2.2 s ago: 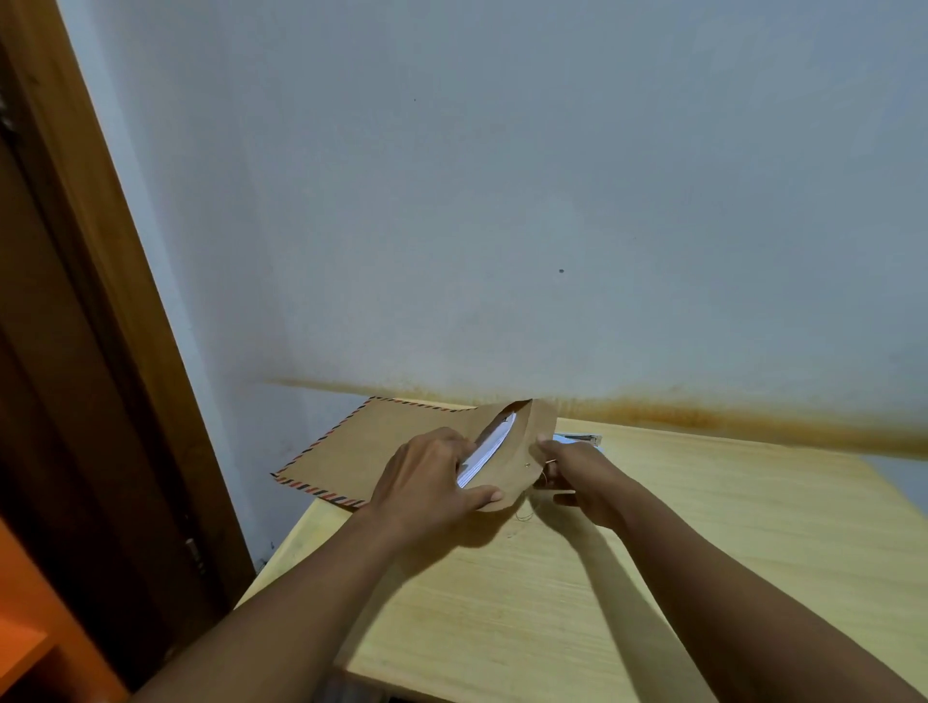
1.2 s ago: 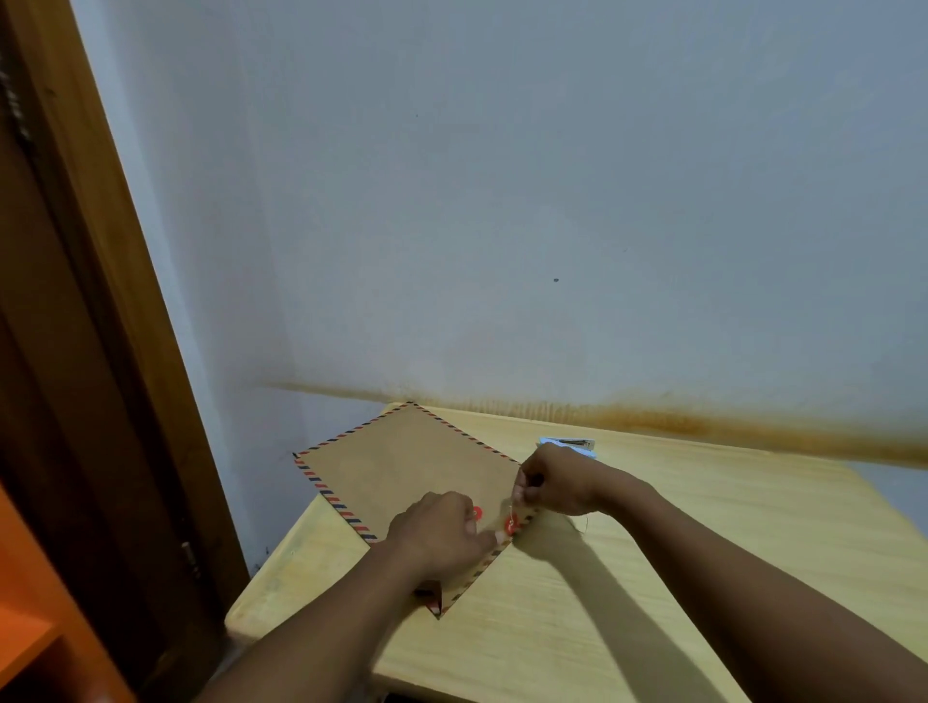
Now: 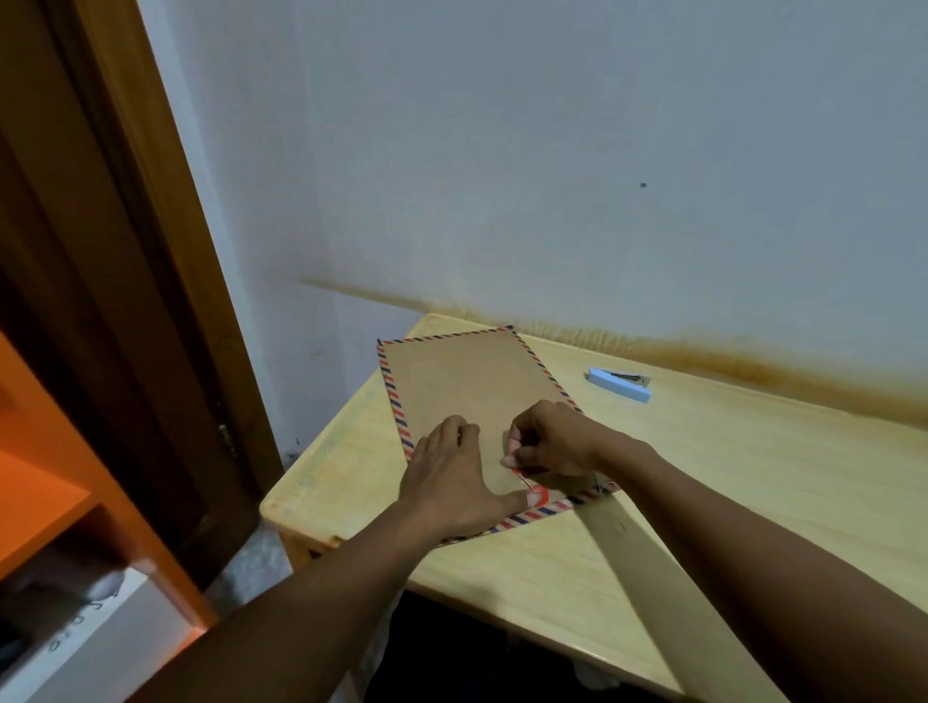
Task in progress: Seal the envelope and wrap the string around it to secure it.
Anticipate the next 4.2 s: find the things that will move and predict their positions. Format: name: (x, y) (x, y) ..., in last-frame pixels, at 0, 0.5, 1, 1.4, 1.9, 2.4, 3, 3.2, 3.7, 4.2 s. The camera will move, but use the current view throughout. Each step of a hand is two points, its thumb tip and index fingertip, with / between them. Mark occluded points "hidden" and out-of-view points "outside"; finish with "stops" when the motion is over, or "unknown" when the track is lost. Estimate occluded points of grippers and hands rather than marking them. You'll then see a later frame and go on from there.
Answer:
left hand: (539, 490)/(479, 426) (539, 491)/(478, 425) (529, 497)/(474, 429) (518, 503)/(472, 426) (506, 515)/(471, 426) (516, 509)/(471, 428) (543, 494)/(476, 429) stops
right hand: (506, 459)/(513, 460) (519, 445)/(527, 451) (562, 487)/(562, 489) (540, 507)/(529, 494) (513, 468)/(505, 472) (510, 448)/(514, 448) (516, 432)/(516, 439) (493, 448)/(500, 450) (532, 444)/(537, 448) (562, 495)/(558, 492)

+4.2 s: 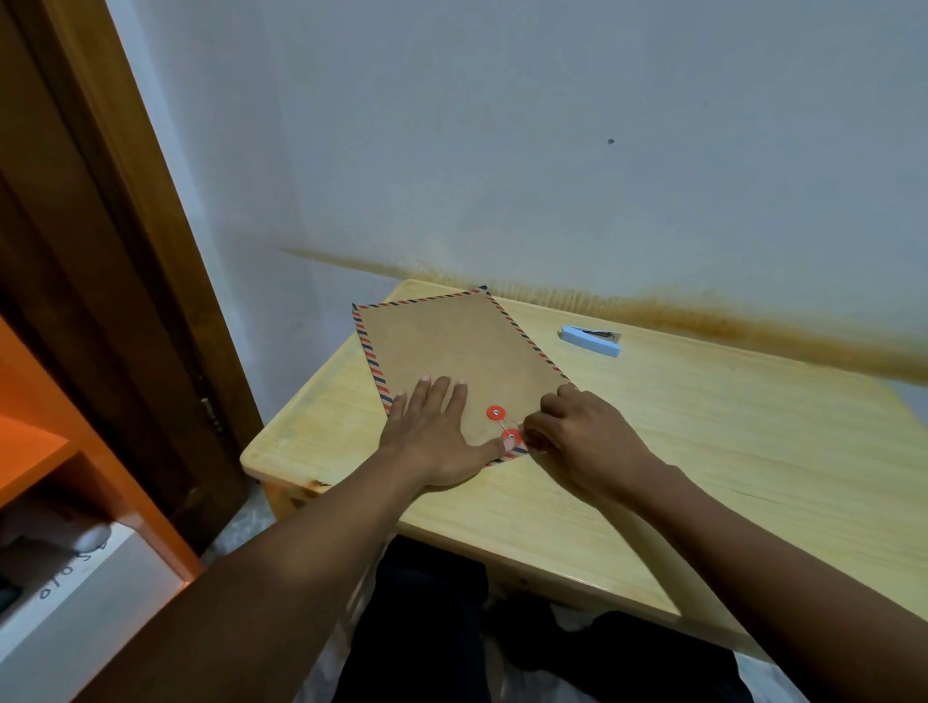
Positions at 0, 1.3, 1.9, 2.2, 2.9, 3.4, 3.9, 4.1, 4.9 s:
left hand: (511, 437)/(462, 377) (488, 456)/(463, 382) (490, 455)/(462, 383) (492, 450)/(462, 382) (497, 455)/(462, 382) (497, 455)/(463, 382) (521, 430)/(465, 382) (521, 432)/(463, 381) (505, 468)/(490, 401)
right hand: (533, 439)/(530, 438) (471, 410)/(480, 405) (518, 400)/(518, 404) (532, 440)/(535, 441) (492, 435)/(491, 434) (477, 407)/(485, 405) (476, 407)/(485, 408) (477, 405)/(486, 406) (566, 449)/(558, 434)

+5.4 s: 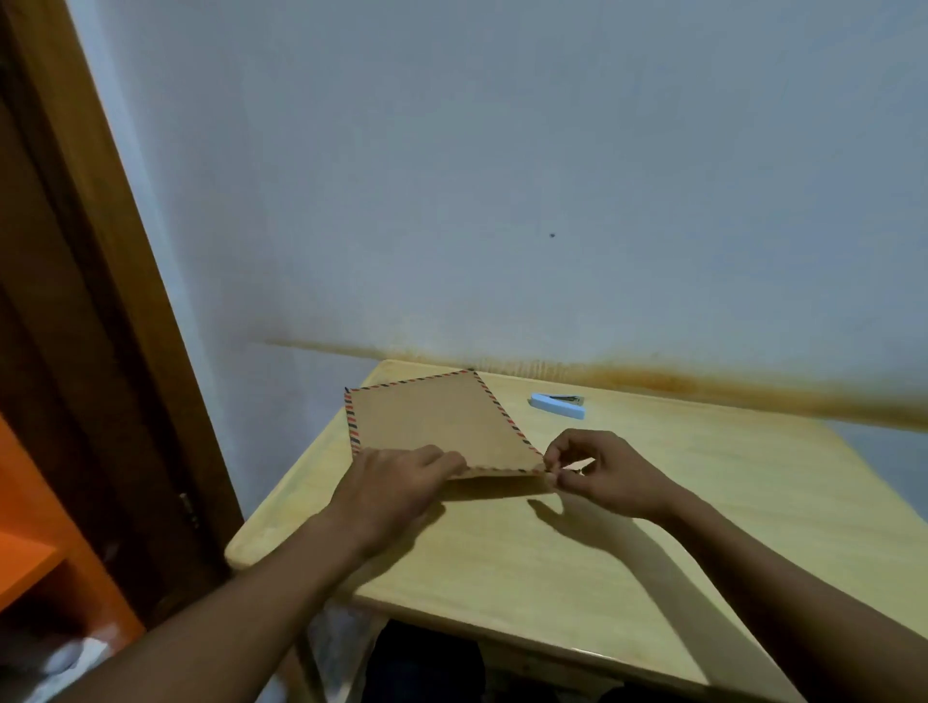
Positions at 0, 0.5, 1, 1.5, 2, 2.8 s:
brown envelope with striped border: (435, 426) (526, 322) (674, 417) (704, 476) (691, 516) (664, 474)
small light blue stapler: (557, 404) (557, 404) (557, 404) (557, 404) (557, 404) (555, 440)
left hand: (444, 503)/(463, 467) (499, 241)/(470, 191) (584, 274)/(589, 272) (655, 378)/(633, 348) (600, 417)/(588, 391) (573, 444)/(538, 423)
right hand: (553, 478)/(551, 471) (654, 228)/(667, 219) (766, 267)/(768, 267) (741, 383)/(754, 363) (710, 420)/(723, 415) (616, 441)/(628, 420)

